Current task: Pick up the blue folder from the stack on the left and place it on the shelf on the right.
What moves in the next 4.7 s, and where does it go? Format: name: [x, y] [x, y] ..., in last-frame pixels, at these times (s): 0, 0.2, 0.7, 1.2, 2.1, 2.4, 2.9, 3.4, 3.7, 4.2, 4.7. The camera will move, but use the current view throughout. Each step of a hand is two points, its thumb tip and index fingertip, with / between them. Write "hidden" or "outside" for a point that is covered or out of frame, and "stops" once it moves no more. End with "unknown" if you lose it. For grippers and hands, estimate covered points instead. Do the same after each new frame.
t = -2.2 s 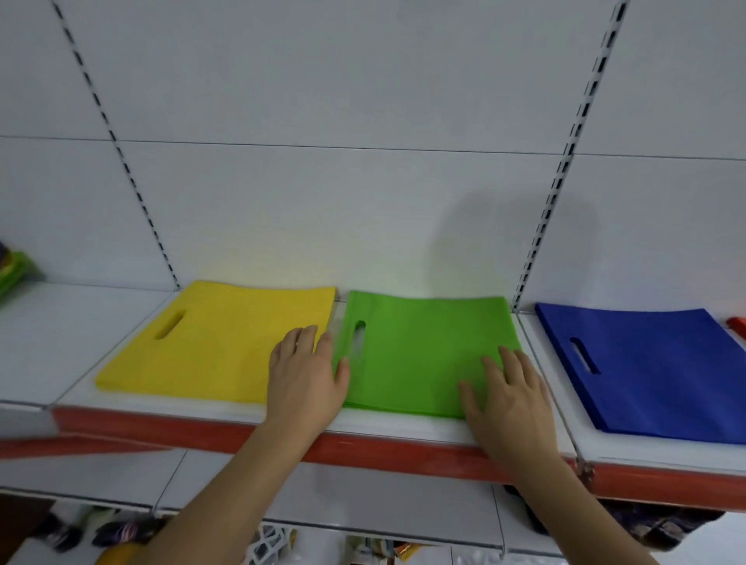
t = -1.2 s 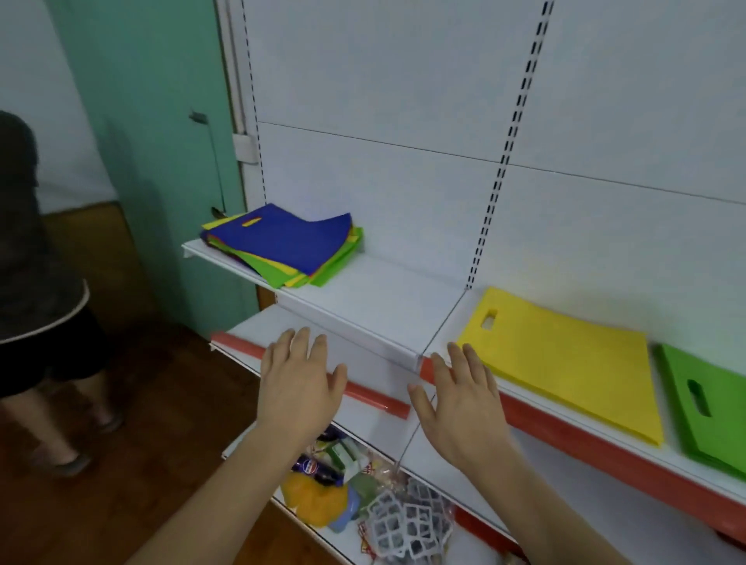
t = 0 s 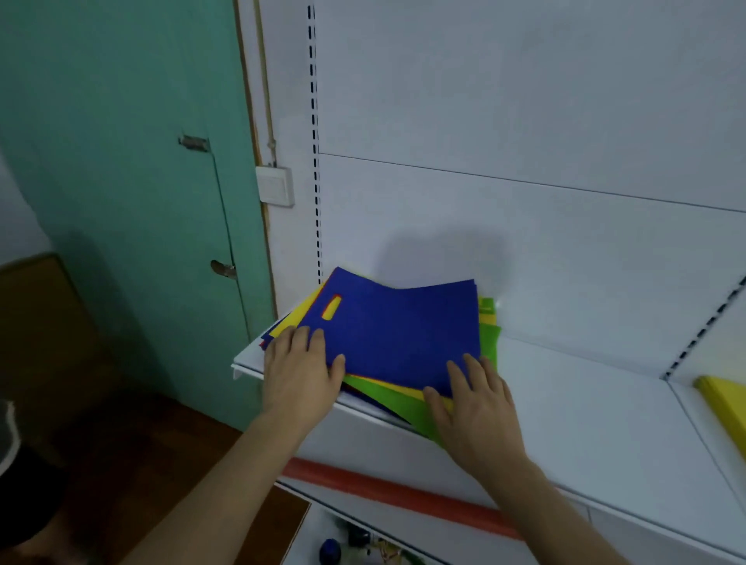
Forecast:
blue flat bags with cut-out handle: [396, 330] [396, 330] [400, 328] [414, 323] [409, 314] [433, 289] [449, 284] [547, 327] outside outside hidden
left hand: [340, 357]/[314, 337] [340, 349]/[309, 329] [346, 356]/[340, 332] [394, 336]/[379, 317] [342, 297]/[350, 291] [342, 276]/[349, 269] [364, 290]/[372, 298] [443, 310]/[450, 313] [580, 363]/[599, 368] outside outside
right hand: [430, 392]/[454, 376] [425, 384]/[454, 373] [418, 380]/[442, 370] [418, 379]/[439, 368] [483, 373]/[486, 368] [498, 343]/[505, 334] [511, 358]/[508, 360] [668, 441]/[733, 412] outside unknown

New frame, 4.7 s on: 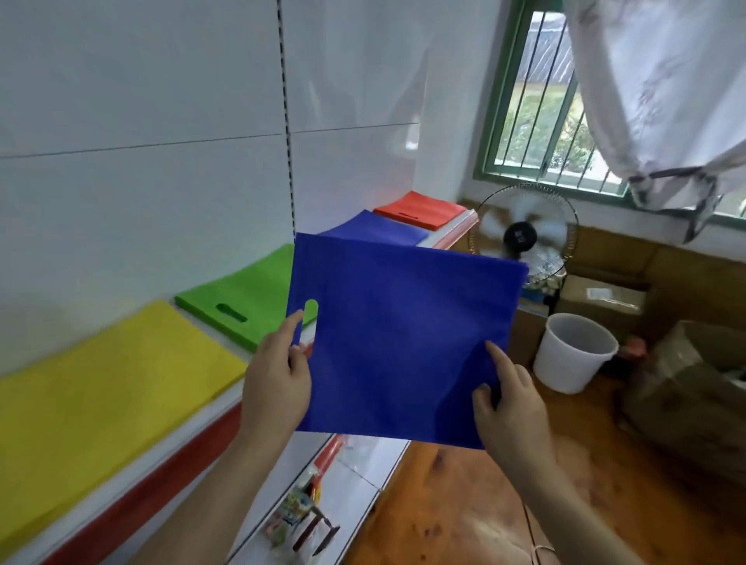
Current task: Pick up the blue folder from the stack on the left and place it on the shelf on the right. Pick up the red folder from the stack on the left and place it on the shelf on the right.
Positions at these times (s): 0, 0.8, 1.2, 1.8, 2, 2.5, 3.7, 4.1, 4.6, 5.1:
blue flat bags with cut-out handle: [402, 340] [447, 269] [405, 256] [367, 249] [361, 253] [361, 253] [350, 239] stops
left hand: [293, 347]/[298, 312] [392, 271]/[388, 254] [366, 258]/[359, 250] [348, 260]/[332, 254] [351, 254]/[332, 258] [356, 251]/[333, 258] [345, 380]/[288, 406] [221, 560]/outside unknown
right hand: [483, 383]/[494, 347] [510, 277]/[508, 259] [460, 247]/[452, 240] [414, 235]/[405, 225] [401, 241]/[397, 231] [397, 239]/[393, 232] [366, 339]/[332, 324] [251, 465]/[206, 432] outside unknown

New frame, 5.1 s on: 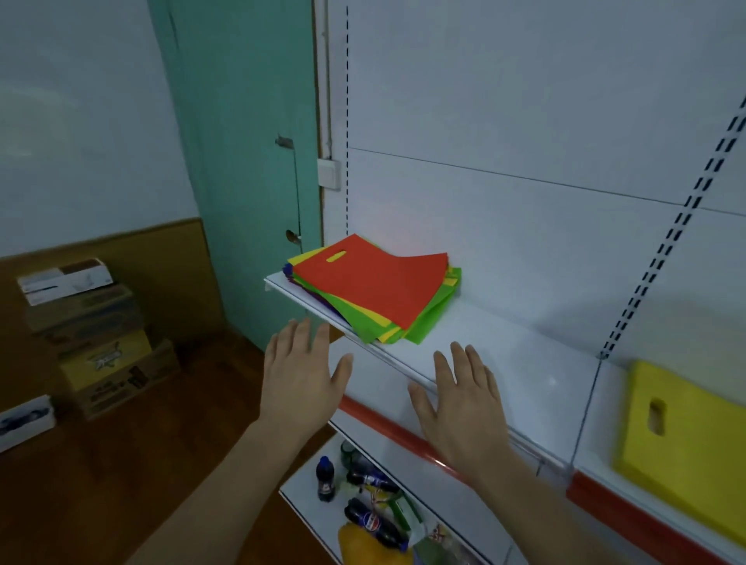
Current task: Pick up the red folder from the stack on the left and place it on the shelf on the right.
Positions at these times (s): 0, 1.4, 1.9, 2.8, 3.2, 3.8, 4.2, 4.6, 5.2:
red flat bags with cut-out handle: [375, 278] [377, 280] [378, 277] [386, 261] [398, 245] [430, 272] [560, 390] outside hidden
left hand: [347, 355]/[324, 326] [335, 287]/[339, 275] [340, 288]/[352, 260] [339, 246]/[345, 233] [340, 240]/[348, 237] [380, 255]/[382, 232] [475, 319]/[490, 307] [732, 538]/outside unknown
right hand: [416, 385]/[441, 360] [385, 306]/[413, 310] [386, 307]/[413, 310] [438, 300]/[443, 301] [432, 301]/[433, 300] [480, 352]/[500, 316] outside/[702, 535] unknown

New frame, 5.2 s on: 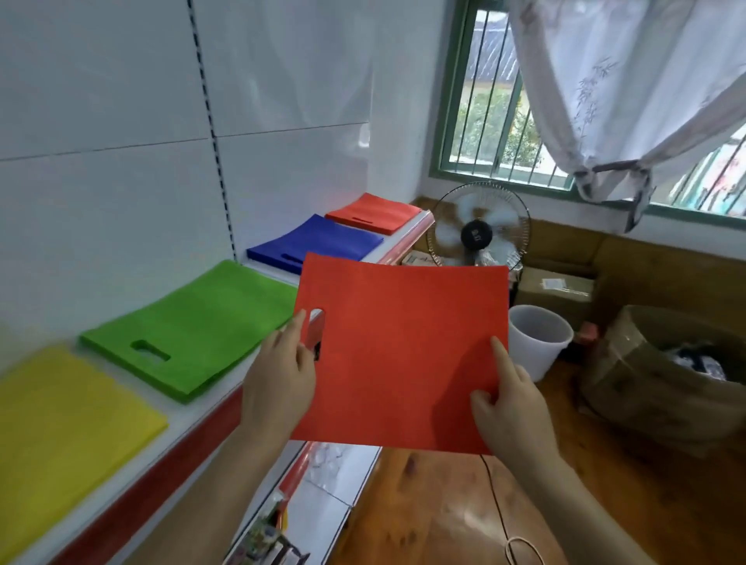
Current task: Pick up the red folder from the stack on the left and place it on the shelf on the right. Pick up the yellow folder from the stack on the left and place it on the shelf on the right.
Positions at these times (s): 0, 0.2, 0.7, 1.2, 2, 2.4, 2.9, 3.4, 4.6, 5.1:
red flat bags with cut-out handle: [403, 355] [434, 331] [478, 264] [448, 231] [389, 208] [379, 218] [379, 217] [383, 212] hidden hidden
left hand: [301, 348]/[302, 313] [346, 320]/[347, 293] [417, 257]/[418, 239] [402, 231]/[402, 217] [362, 219]/[353, 215] [362, 227]/[350, 228] [365, 224]/[356, 231] [373, 223]/[353, 223] [351, 417]/[311, 459] outside
right hand: [481, 395]/[497, 337] [503, 370]/[520, 323] [527, 292]/[535, 259] [485, 247]/[490, 224] [415, 205]/[408, 198] [400, 214]/[394, 210] [395, 214]/[394, 215] [393, 214]/[385, 208] [339, 366]/[292, 356] outside

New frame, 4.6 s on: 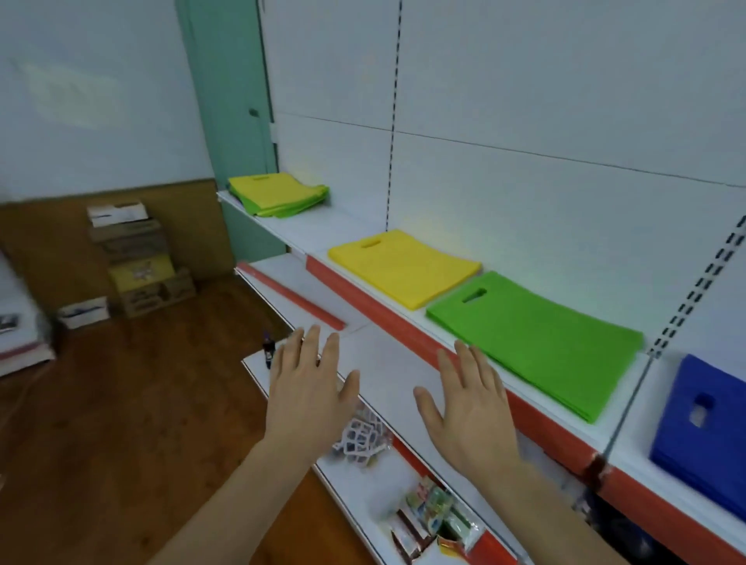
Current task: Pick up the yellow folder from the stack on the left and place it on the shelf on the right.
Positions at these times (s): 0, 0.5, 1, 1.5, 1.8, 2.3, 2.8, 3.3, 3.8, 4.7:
yellow flat bags with cut-out handle: [274, 189] [274, 189] [274, 189] [274, 189] [274, 189] [274, 189] [279, 197] [279, 194] [277, 193] [282, 168]
left hand: [354, 372]/[332, 339] [270, 285]/[251, 265] [211, 235]/[201, 219] [219, 213]/[214, 204] [232, 195]/[229, 188] [249, 188]/[251, 182] [256, 198]/[262, 192] [256, 195]/[264, 179] [252, 183]/[259, 167] [253, 173]/[253, 167]
right hand: [422, 387]/[445, 357] [317, 295]/[338, 279] [252, 251]/[276, 243] [251, 223]/[273, 220] [262, 206]/[282, 205] [270, 200]/[292, 203] [271, 205]/[292, 212] [270, 204]/[291, 212] [280, 210]/[305, 211] [290, 185]/[291, 189]

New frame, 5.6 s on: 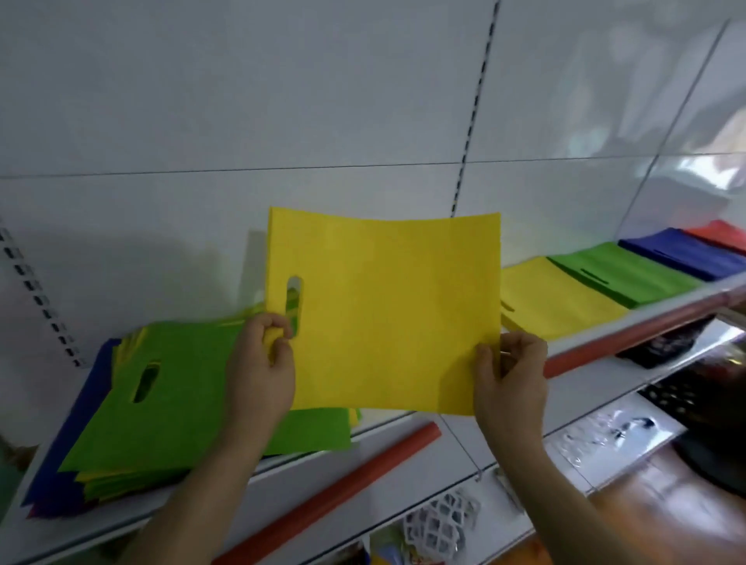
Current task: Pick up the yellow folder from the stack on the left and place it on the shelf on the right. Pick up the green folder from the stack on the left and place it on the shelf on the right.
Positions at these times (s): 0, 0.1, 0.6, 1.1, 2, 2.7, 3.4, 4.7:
yellow flat bags with cut-out handle: [385, 312] [434, 324] [640, 359] [611, 325] [538, 301] [543, 300] [560, 297] hidden
left hand: [280, 345]/[288, 332] [326, 350]/[338, 337] [529, 349]/[544, 338] [531, 328]/[524, 309] [502, 315]/[480, 309] [513, 316]/[483, 306] [513, 337]/[469, 333] [210, 423]/[152, 420]
right hand: [488, 349]/[501, 345] [537, 368]/[542, 363] [745, 435]/outside [705, 364]/[695, 345] [585, 313]/[585, 302] [574, 308]/[580, 308] [557, 325]/[542, 315] [300, 393]/[305, 368]

